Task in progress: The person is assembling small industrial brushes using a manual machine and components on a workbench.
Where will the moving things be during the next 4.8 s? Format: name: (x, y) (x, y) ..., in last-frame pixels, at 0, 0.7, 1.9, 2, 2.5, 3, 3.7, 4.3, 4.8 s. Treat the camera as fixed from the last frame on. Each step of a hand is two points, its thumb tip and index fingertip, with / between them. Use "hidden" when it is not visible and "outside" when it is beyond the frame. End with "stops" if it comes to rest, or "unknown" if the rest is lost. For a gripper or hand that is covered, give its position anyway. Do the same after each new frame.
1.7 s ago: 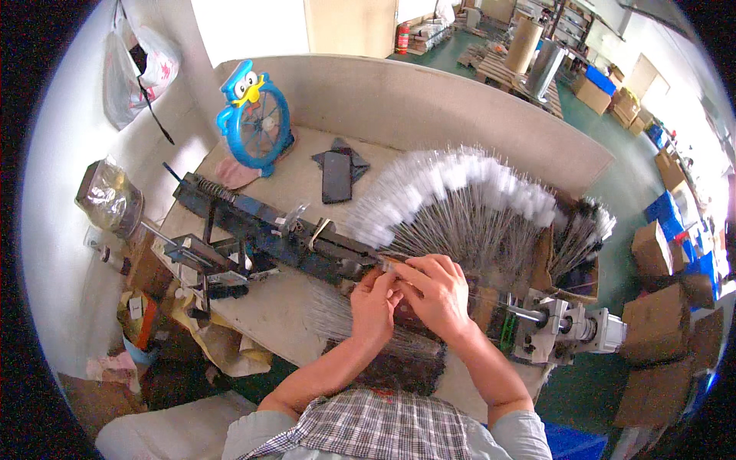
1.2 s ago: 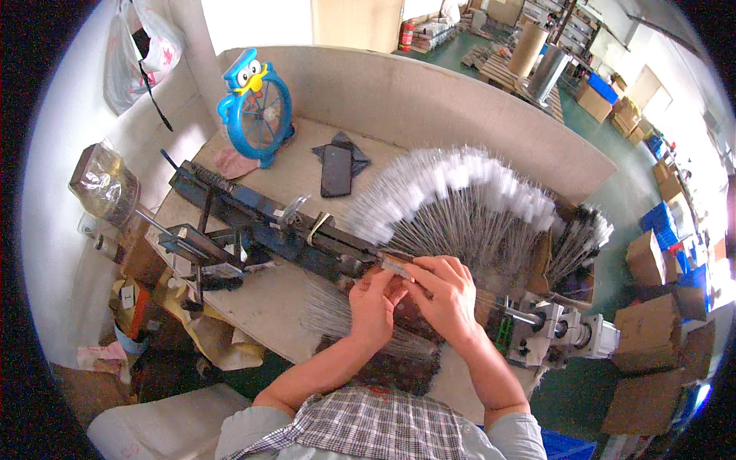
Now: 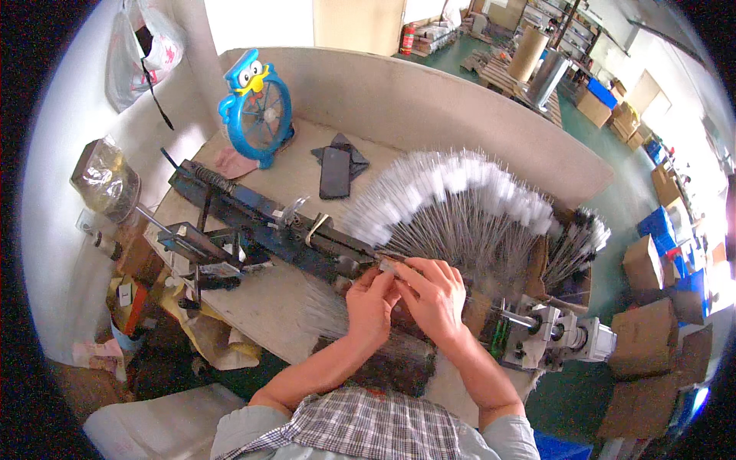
white taped lever handle: hidden hidden (373, 297) (373, 297) (373, 297) (374, 297) (329, 274) stops
white-bristled wire brush: (390, 266) (393, 266) (420, 279) (420, 279) (420, 279) (420, 279) (420, 279) hidden hidden
left hand: (386, 273)/(390, 269) (385, 273)/(388, 269) (291, 292)/(297, 287) (244, 289)/(250, 289) (188, 288)/(200, 291) (381, 295)/(383, 299) (442, 333)/(448, 327) (475, 257)/(483, 249) (414, 341)/(429, 331)
right hand: (402, 284)/(403, 265) (405, 286)/(407, 268) (421, 342)/(419, 330) (411, 347)/(411, 334) (415, 341)/(418, 338) (417, 341)/(416, 338) (424, 343)/(420, 333) (431, 343)/(428, 336) (481, 311)/(482, 308)

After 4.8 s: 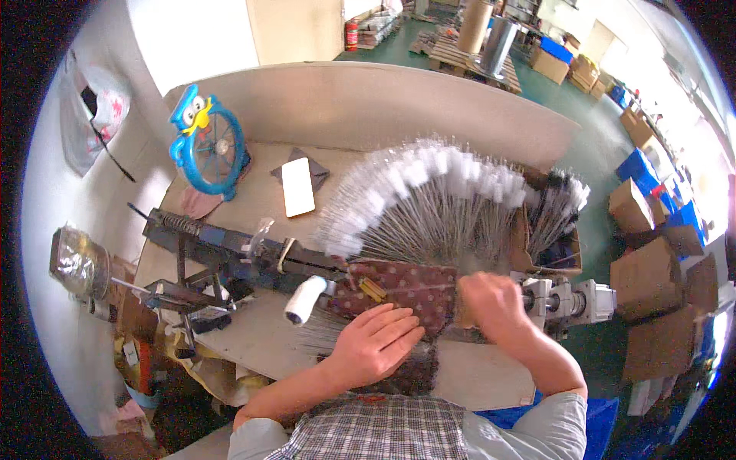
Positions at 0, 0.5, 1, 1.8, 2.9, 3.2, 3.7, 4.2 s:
yellow wooden bristle clamp: (371, 289) (371, 289) (368, 288) (363, 286) (404, 276) (424, 285) (366, 268) (368, 278)
white taped lever handle: (305, 299) (305, 299) (303, 304) (343, 302) (349, 306) stops
white-bristled wire brush: (425, 287) (410, 284) (385, 276) (382, 279) (382, 279) (382, 279) (375, 277) (369, 276)
small tuft of white bristles: hidden hidden hidden hidden (386, 290) (412, 281) (372, 276) (362, 276)
left hand: (406, 344)/(419, 332) (369, 333)/(370, 321) (286, 294)/(308, 291) (364, 314)/(353, 309) (384, 298)/(393, 301) (405, 287)/(411, 287) (361, 282)/(368, 286) (344, 274)/(368, 274)
right hand: (470, 298)/(469, 295) (440, 293)/(439, 285) (355, 279)/(360, 275) (369, 293)/(371, 283) (418, 276)/(418, 266) (435, 289)/(433, 278) (382, 269)/(384, 262) (372, 282)/(378, 268)

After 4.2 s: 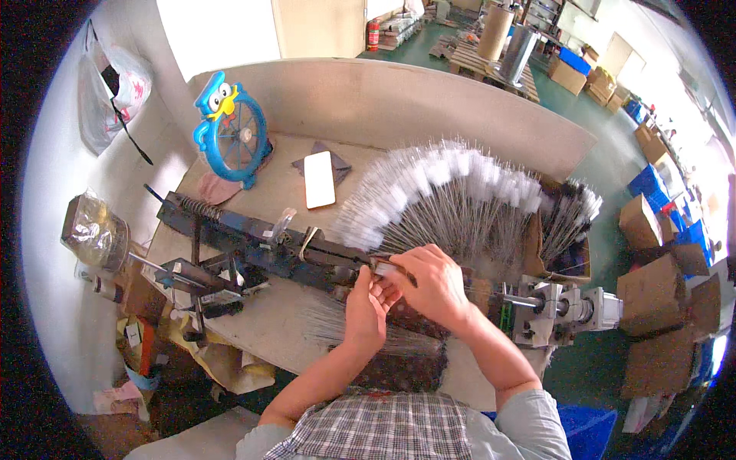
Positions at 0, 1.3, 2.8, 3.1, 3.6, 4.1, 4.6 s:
white taped lever handle: (369, 296) (369, 296) (369, 296) (369, 296) (369, 296) (374, 297) (324, 289)
white-bristled wire brush: (389, 268) (388, 273) (413, 277) stops
small tuft of white bristles: (383, 268) (384, 272) (401, 274) stops
left hand: (361, 267)/(385, 268) (373, 274)/(386, 272) (367, 284)/(379, 276) (257, 311)/(264, 308) (194, 324)/(208, 329) (395, 297)/(390, 297) (349, 324)/(370, 346)
right hand: (390, 275)/(396, 262) (396, 283)/(393, 265) (430, 306)/(431, 297) (446, 331)/(444, 323) (445, 334)/(443, 328) (446, 341)/(440, 331) (474, 347)/(467, 336)

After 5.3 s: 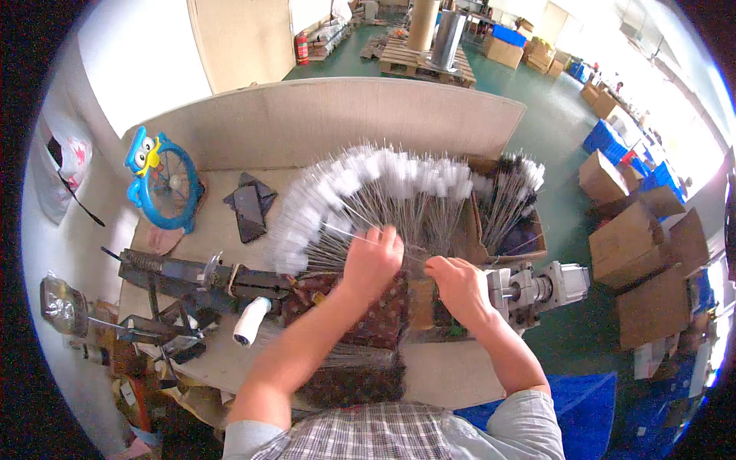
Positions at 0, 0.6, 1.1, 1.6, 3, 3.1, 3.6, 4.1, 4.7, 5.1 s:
yellow wooden bristle clamp: hidden hidden hidden (323, 303) (340, 318) (344, 321) (341, 327) (362, 287) (367, 294) (323, 285)
white taped lever handle: (251, 321) (251, 321) (303, 325) (296, 319) (294, 323) (294, 323) (294, 323) (294, 323) (294, 323) hidden
white-bristled wire brush: (416, 258) (336, 289) (339, 291) (324, 291) stops
small tuft of white bristles: hidden hidden hidden hidden hidden (213, 330) (214, 330) (347, 288) (323, 285) (318, 286)
left hand: (389, 251)/(390, 243) (318, 339)/(317, 332) (316, 318)/(309, 333) (319, 324)/(312, 322) (205, 356)/(215, 355) (213, 332)/(227, 332) (219, 331)/(225, 333) (344, 297)/(352, 300) (327, 296)/(336, 294) (316, 294)/(327, 299)
right hand: (433, 282)/(427, 270) (317, 296)/(317, 291) (307, 290)/(311, 286) (337, 316)/(329, 306) (351, 321)/(345, 310) (356, 323)/(349, 312) (362, 320)/(346, 314) (380, 290)/(376, 276) (378, 296)/(375, 284) (329, 286)/(329, 278)

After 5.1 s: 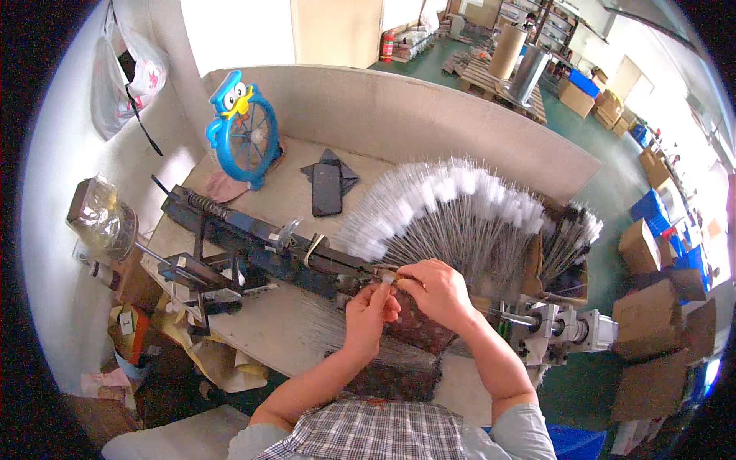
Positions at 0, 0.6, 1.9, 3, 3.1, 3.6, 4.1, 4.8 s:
yellow wooden bristle clamp: (397, 279) (381, 285) (392, 286) (392, 284) (390, 285) (385, 287) (389, 294) (389, 294)
white-bristled wire brush: (391, 276) (387, 281) (394, 283) (400, 282) (399, 283) (423, 284) (426, 295) (426, 295)
small tuft of white bristles: (386, 279) (388, 280) (392, 282) (396, 281) (394, 282) (406, 284) stops
left hand: (383, 286)/(392, 294) (352, 281)/(373, 286) (383, 289)/(387, 284) (382, 286)/(386, 280) (378, 287)/(383, 281) (369, 288)/(384, 283) (217, 319)/(227, 317) (310, 320)/(317, 321)
right hand: (402, 282)/(402, 275) (381, 294)/(387, 274) (402, 293)/(408, 271) (412, 296)/(419, 277) (418, 300)/(420, 285) (427, 299)/(428, 289) (420, 352)/(420, 348) (447, 353)/(446, 348)

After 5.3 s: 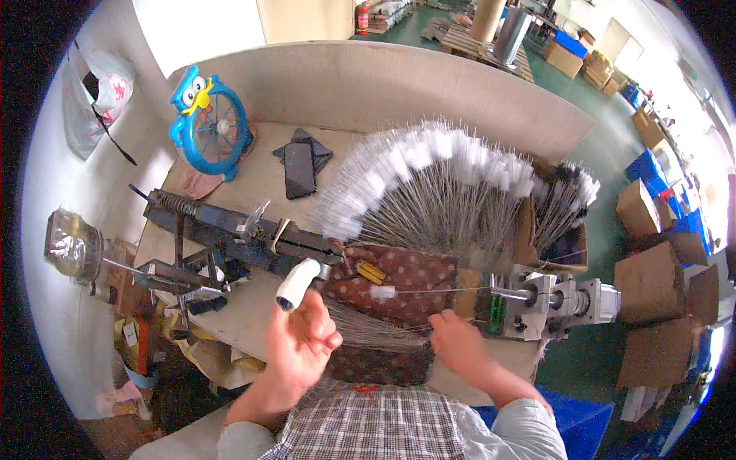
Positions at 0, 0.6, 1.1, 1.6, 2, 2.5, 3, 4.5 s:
yellow wooden bristle clamp: (370, 273) (370, 273) hidden hidden hidden (361, 269) (372, 298) (370, 251)
white taped lever handle: (297, 284) (297, 283) (297, 283) (293, 285) (351, 296) (335, 286) (344, 291) hidden
thin folded metal wire: hidden (483, 272) (415, 277) (427, 278) stops
small tuft of white bristles: hidden hidden hidden hidden hidden hidden (228, 284) (359, 258)
left hand: (282, 288)/(316, 302) (456, 287)/(460, 266) (392, 280)/(396, 265) (297, 287)/(315, 293) (354, 290)/(345, 299) (354, 295)/(341, 289) (226, 285)/(238, 290) (358, 266)/(366, 270)
right hand: (437, 336)/(434, 327) (500, 271)/(496, 259) (428, 286)/(430, 279) (344, 263)/(353, 261) (358, 263)/(362, 260) (368, 274)/(370, 261) (383, 300)/(378, 288) (379, 250)/(383, 242)

